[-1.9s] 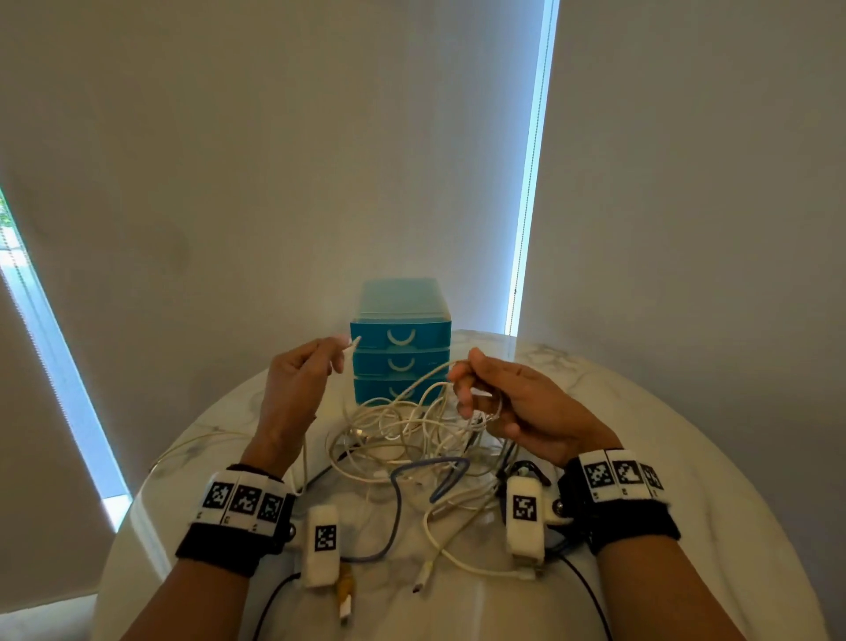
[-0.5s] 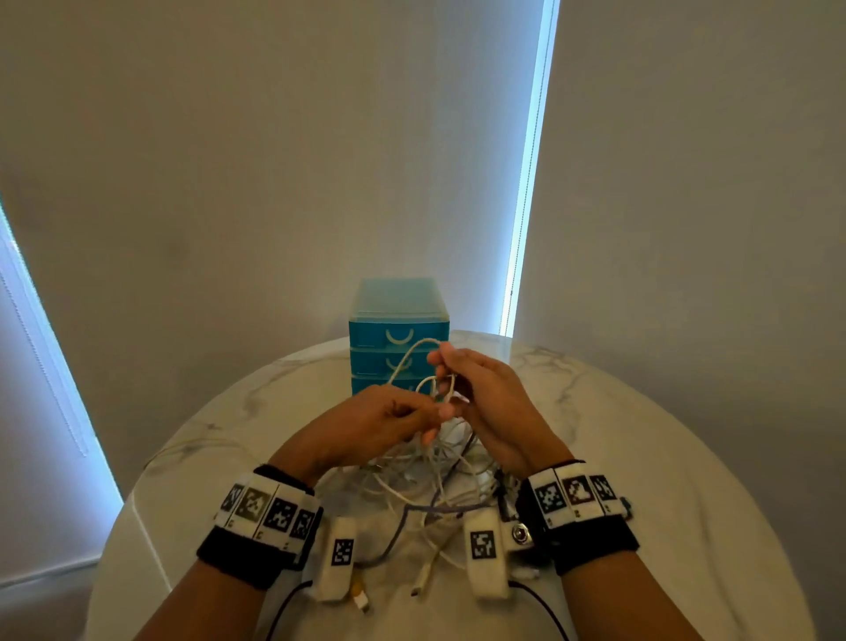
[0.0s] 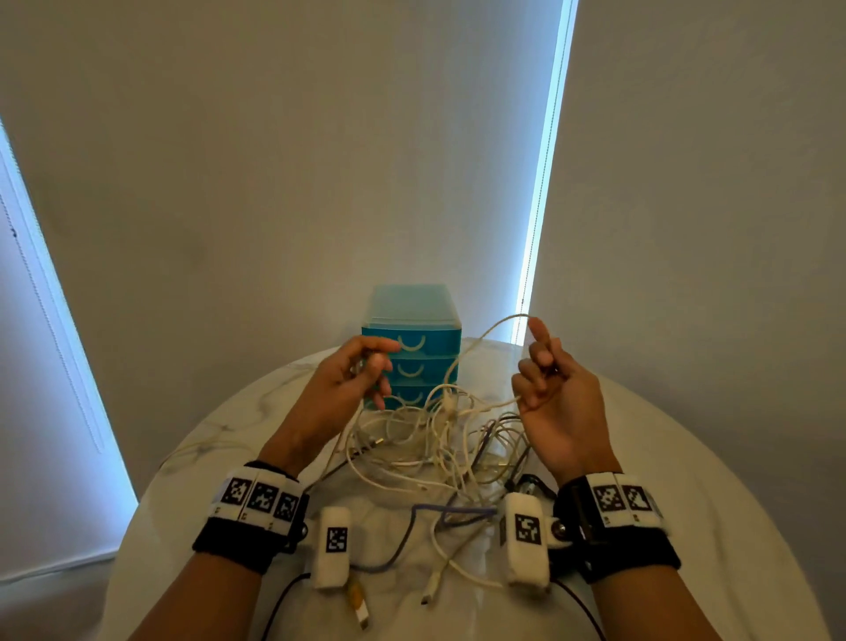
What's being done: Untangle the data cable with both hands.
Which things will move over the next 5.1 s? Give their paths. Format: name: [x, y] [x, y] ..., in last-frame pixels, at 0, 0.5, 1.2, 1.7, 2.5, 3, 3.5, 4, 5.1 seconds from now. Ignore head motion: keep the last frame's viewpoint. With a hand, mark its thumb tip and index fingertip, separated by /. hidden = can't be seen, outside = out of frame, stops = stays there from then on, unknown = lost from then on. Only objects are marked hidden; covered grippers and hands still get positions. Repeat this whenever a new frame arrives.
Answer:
white USB cable: [492, 329] [554, 310] [366, 393] [436, 338] [397, 350] [398, 364] [506, 328] [461, 329] [514, 296]
tangled bunch of cables: [443, 456] [436, 459] [433, 476] [438, 462] [428, 488] [432, 483] [440, 468] [433, 464] [435, 473]
left hand: [378, 359]/[395, 352] [316, 332]/[353, 334] [358, 331]/[381, 346] [422, 362]/[426, 376] [368, 330]/[361, 325] [386, 332]/[379, 323] [447, 387]/[459, 397] [420, 351]/[424, 359] [450, 389]/[448, 369]
right hand: [551, 341]/[526, 322] [506, 344]/[488, 310] [409, 427]/[387, 446] [493, 327]/[471, 319] [427, 371]/[422, 387] [408, 404]/[383, 415] [546, 331]/[529, 306] [500, 348]/[482, 328] [516, 340]/[485, 318]

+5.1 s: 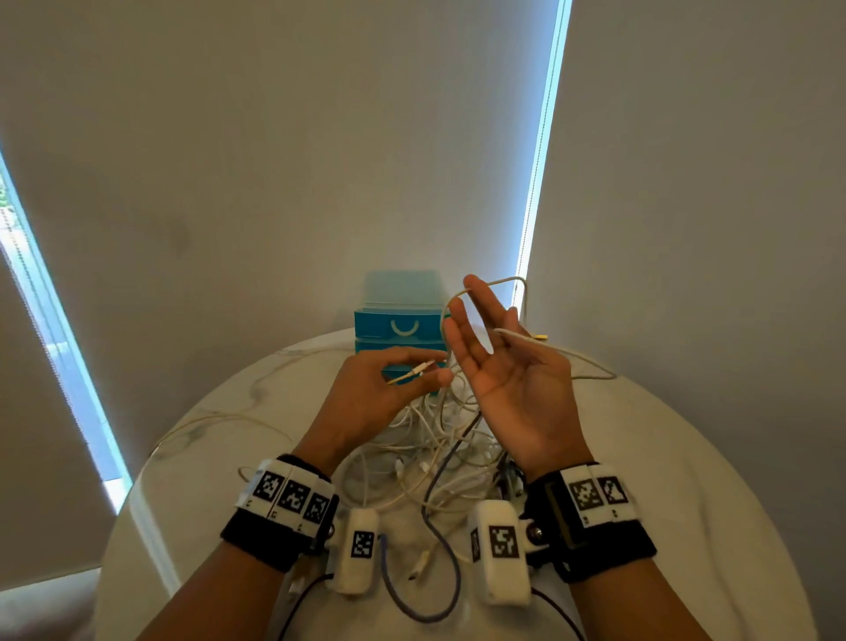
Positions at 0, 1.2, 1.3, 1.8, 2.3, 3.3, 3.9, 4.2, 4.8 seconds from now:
white USB cable: [509, 279] [399, 388] [522, 367] [579, 323] [386, 381] [317, 374] [437, 275] [357, 368] [424, 310]
tangled bunch of cables: [430, 456] [439, 453] [443, 451] [441, 454] [441, 452] [429, 455] [412, 457] stops
left hand: [445, 372]/[442, 353] [432, 352]/[426, 313] [440, 361]/[447, 341] [441, 360]/[451, 353] [413, 334]/[414, 338] [416, 327]/[420, 327] [247, 259]/[236, 213] [217, 230]/[209, 186] [374, 292]/[397, 292]
right hand: [511, 323]/[480, 301] [486, 335]/[460, 322] [507, 326]/[483, 305] [495, 328]/[464, 307] [488, 348]/[458, 364] [475, 342]/[456, 320] [565, 234]/[548, 210] [380, 252]/[352, 269] [414, 331]/[409, 345]

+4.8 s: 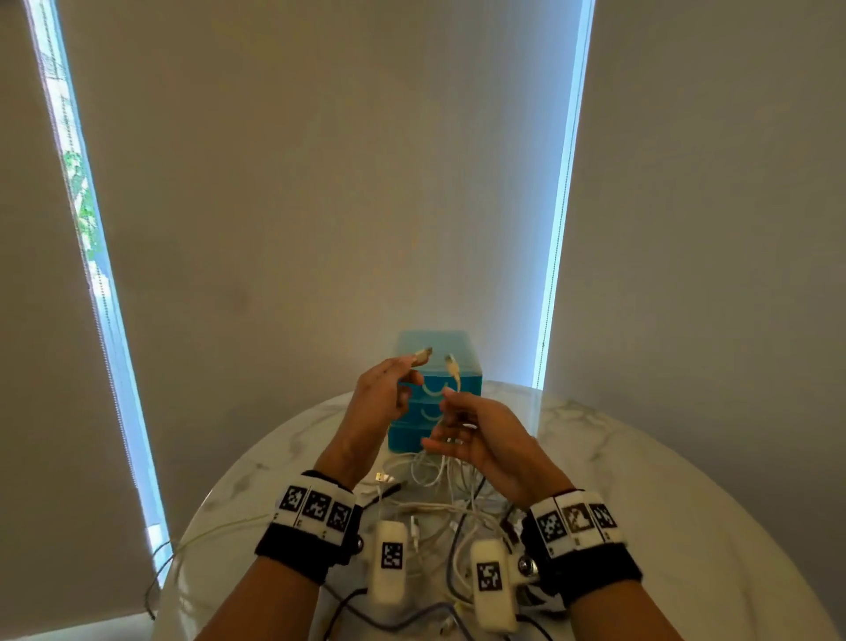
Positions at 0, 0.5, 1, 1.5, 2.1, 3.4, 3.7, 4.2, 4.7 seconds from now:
white USB cable: [453, 375] [453, 406] [442, 413] [407, 395] [384, 445] [334, 424] [349, 429] [436, 409] [423, 411]
white cable with yellow-taped plug: [324, 638] [324, 638] [324, 638] [324, 638] [324, 638] [334, 632] [443, 416] [531, 407] [454, 422]
tangled bunch of cables: [443, 515] [443, 515] [443, 515] [443, 515] [443, 515] [443, 515] [446, 522] [480, 501] [462, 535]
left hand: [408, 358]/[429, 358] [444, 400]/[447, 377] [431, 385]/[449, 427] [356, 394]/[319, 435] [331, 419]/[325, 420] [381, 332]/[387, 356] [391, 353]/[392, 374] [435, 384]/[458, 400] [428, 376]/[458, 382]
right hand: [444, 395]/[439, 408] [445, 416]/[437, 428] [473, 378]/[465, 384] [523, 352]/[519, 343] [448, 379]/[430, 390] [351, 622]/[321, 607] [462, 412]/[464, 418] [587, 418]/[574, 406] [469, 423]/[443, 433]

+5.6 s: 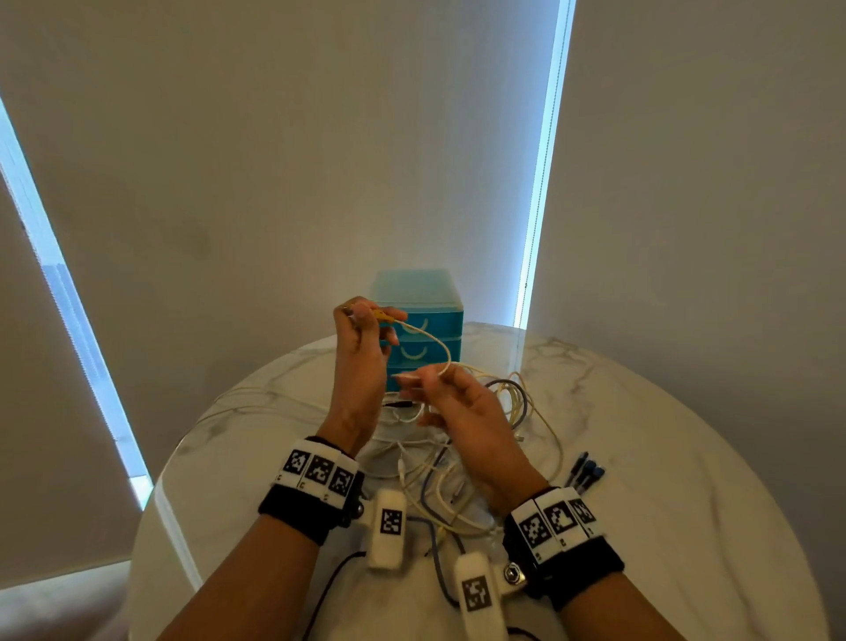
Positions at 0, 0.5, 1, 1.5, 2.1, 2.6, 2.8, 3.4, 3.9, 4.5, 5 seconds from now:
white USB cable: [350, 324] [358, 338] [364, 325] [358, 315] [373, 334] [418, 363] [400, 345] [390, 342] [406, 356] [395, 343] [368, 320]
white cable with yellow-taped plug: [430, 337] [427, 356] [438, 330] [438, 304] [441, 332] [474, 336] [448, 339] [484, 314] [495, 310] [478, 293] [417, 246]
tangled bunch of cables: [443, 463] [444, 445] [444, 463] [448, 463] [448, 435] [459, 439] [454, 439] [453, 431] [461, 429] [458, 433] [453, 435]
left hand: [356, 304]/[377, 313] [348, 288]/[373, 311] [407, 319]/[402, 343] [396, 293]/[397, 309] [415, 318]/[410, 320] [466, 363]/[463, 362] [443, 335]/[442, 338] [436, 332]/[435, 334] [447, 345]/[442, 357] [440, 333]/[440, 334] [405, 302]/[407, 306]
right hand: [433, 372]/[418, 376] [486, 357]/[487, 346] [447, 371]/[464, 345] [417, 400]/[408, 397] [499, 344]/[482, 342] [523, 339]/[503, 332] [465, 369]/[481, 351] [494, 350]/[500, 356] [558, 327]/[538, 327] [489, 338]/[488, 351] [462, 374]/[467, 353]

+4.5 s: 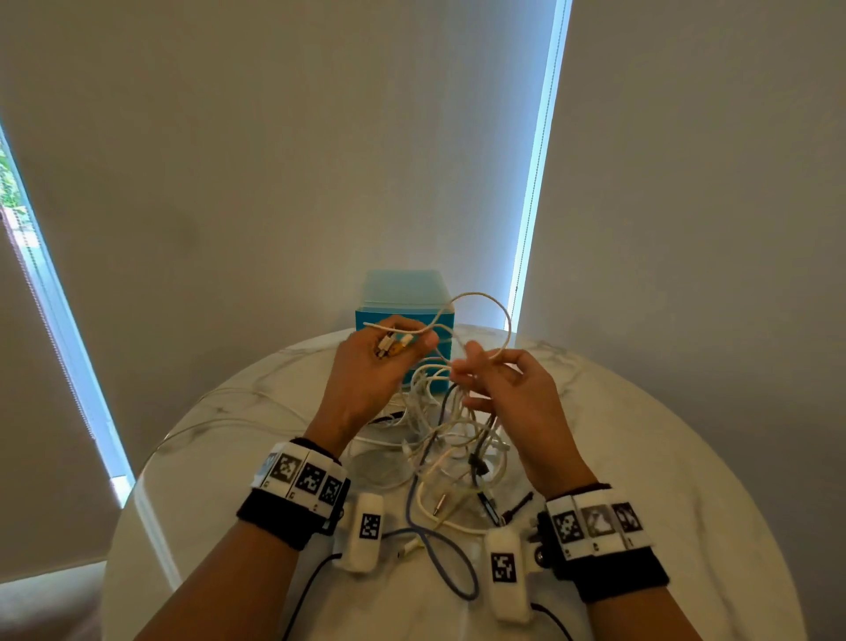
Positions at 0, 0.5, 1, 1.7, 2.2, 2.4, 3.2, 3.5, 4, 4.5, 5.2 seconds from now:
white USB cable: [385, 344] [358, 320] [397, 353] [373, 355] [161, 444] [154, 445] [265, 297] [363, 349] [374, 382] [373, 377] [357, 342]
white cable with yellow-taped plug: [469, 295] [408, 246] [421, 395] [409, 387] [393, 390] [385, 365] [278, 291] [377, 348] [414, 417] [422, 392] [463, 350]
tangled bunch of cables: [447, 436] [441, 438] [442, 441] [443, 439] [428, 444] [432, 439] [417, 436] [427, 446] [433, 456] [441, 451] [435, 437]
left hand: [431, 335]/[430, 335] [395, 302]/[397, 306] [448, 354]/[450, 343] [414, 353]/[408, 363] [384, 390]/[372, 401] [383, 399]/[365, 408] [252, 267]/[297, 285] [364, 319]/[382, 358] [421, 392]/[408, 406] [420, 383]/[390, 404] [401, 341]/[401, 335]
right hand: [479, 340]/[478, 354] [451, 377]/[457, 355] [522, 337]/[503, 339] [548, 336]/[503, 316] [428, 328]/[432, 323] [457, 300]/[447, 304] [434, 287]/[418, 282] [450, 366]/[439, 368] [442, 390]/[453, 405] [476, 439]/[503, 442] [464, 365]/[471, 323]

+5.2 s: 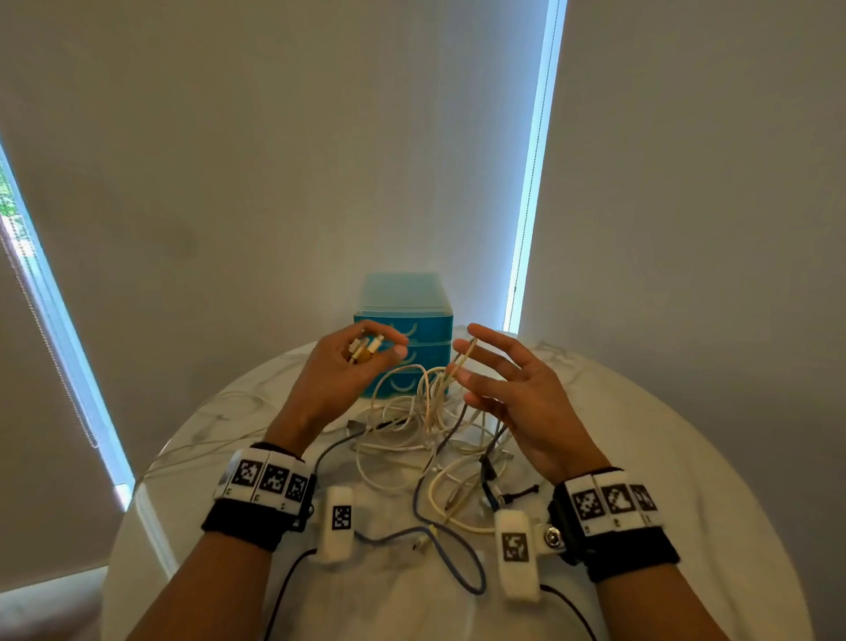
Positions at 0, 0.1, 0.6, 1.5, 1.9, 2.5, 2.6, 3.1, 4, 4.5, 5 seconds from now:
white USB cable: [356, 349] [372, 362] [357, 352] [341, 341] [340, 388] [373, 351] [385, 362] [329, 321] [392, 367] [374, 348] [331, 330]
white cable with yellow-taped plug: [463, 354] [456, 357] [486, 310] [364, 387] [372, 372] [449, 355] [443, 357] [384, 335] [532, 385] [495, 379] [324, 365]
tangled bunch of cables: [436, 443] [437, 443] [438, 442] [428, 460] [423, 457] [435, 444] [434, 442] [423, 447] [437, 456] [428, 444] [428, 449]
left hand: [400, 346]/[400, 341] [421, 364]/[419, 361] [397, 342]/[391, 355] [323, 291]/[368, 321] [281, 297]/[317, 308] [422, 362]/[422, 342] [435, 372]/[435, 363] [367, 305]/[373, 296] [444, 386]/[455, 368] [433, 356]/[410, 347] [373, 308]/[374, 314]
right hand: [464, 370]/[470, 327] [467, 351]/[475, 328] [503, 339]/[480, 359] [397, 415]/[376, 414] [415, 394]/[425, 373] [458, 344]/[457, 326] [451, 348]/[450, 327] [440, 385]/[436, 384] [497, 335]/[486, 328] [467, 331]/[458, 306] [425, 414]/[428, 401]

